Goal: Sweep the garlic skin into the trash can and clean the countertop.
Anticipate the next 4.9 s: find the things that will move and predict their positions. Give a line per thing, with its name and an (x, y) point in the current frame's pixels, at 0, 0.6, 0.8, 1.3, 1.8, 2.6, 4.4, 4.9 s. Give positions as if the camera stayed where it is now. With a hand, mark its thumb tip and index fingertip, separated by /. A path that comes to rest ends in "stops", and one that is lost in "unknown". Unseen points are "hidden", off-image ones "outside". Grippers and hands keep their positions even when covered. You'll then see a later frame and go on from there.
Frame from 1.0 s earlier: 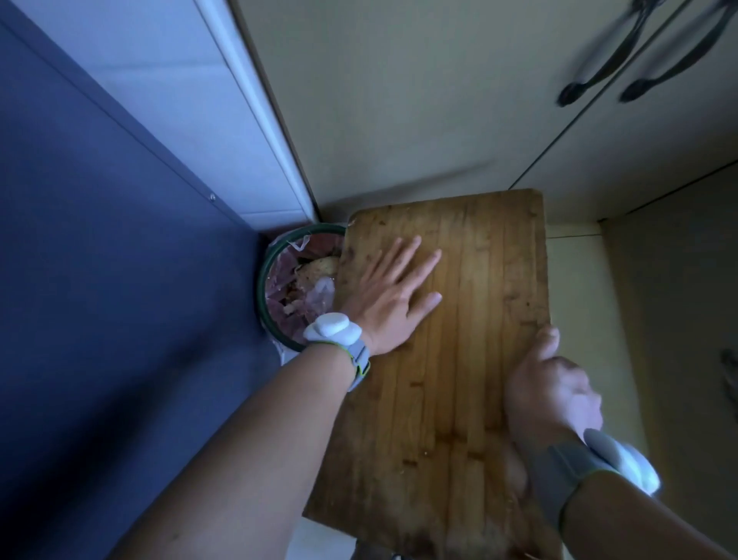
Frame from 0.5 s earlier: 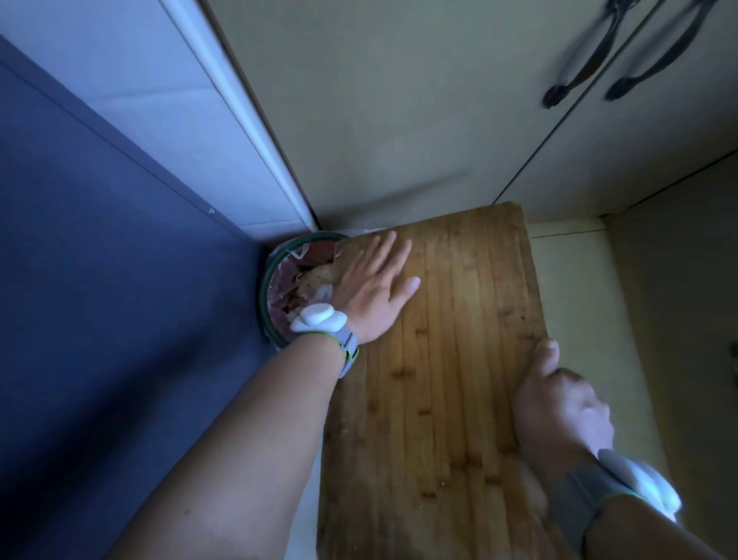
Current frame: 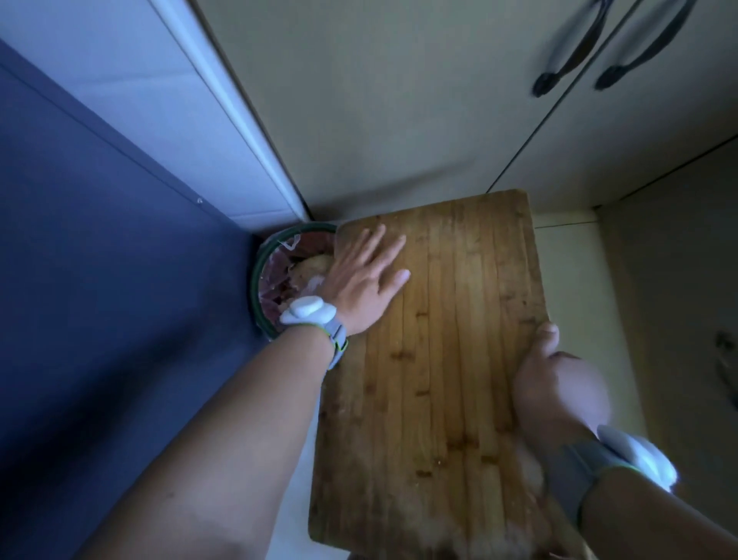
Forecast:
wooden cutting board: (429, 369) (450, 362) (481, 361) (532, 405) hidden hidden hidden hidden
left hand: (395, 267)/(386, 233) (323, 318)/(303, 298) (301, 308)/(288, 322) (339, 337)/(331, 316) unknown
right hand: (555, 319)/(543, 373) (576, 316)/(575, 360) (607, 336)/(617, 373) (725, 355)/(700, 402) unknown

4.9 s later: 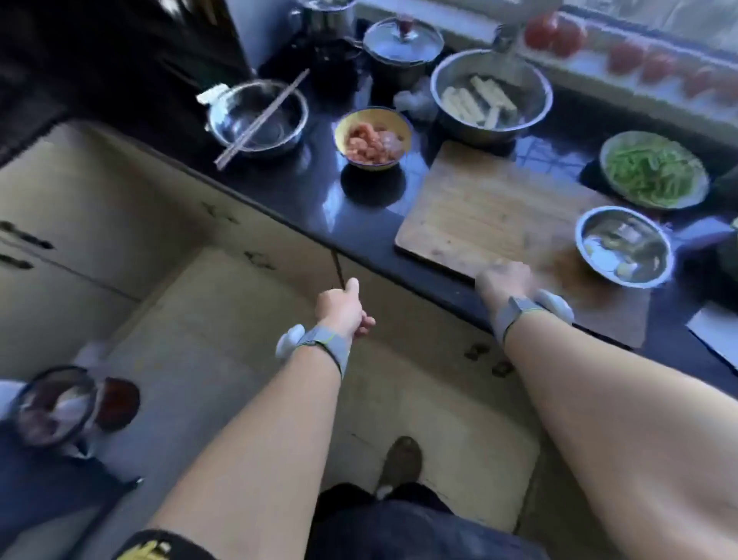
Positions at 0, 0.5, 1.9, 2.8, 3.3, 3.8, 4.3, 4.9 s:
left hand: (347, 284)/(359, 307) (37, 536)/(52, 537) (138, 456)/(134, 452) (40, 431)/(36, 433) (51, 384)/(50, 376) (147, 413)/(146, 408) (159, 407)/(157, 408) (117, 407)/(118, 410)
right hand: (491, 272)/(481, 281) (103, 434)/(115, 431) (159, 409)/(159, 409) (52, 396)/(44, 400) (137, 353)/(135, 355) (134, 356)/(135, 354) (141, 352)/(146, 350) (28, 407)/(30, 406)

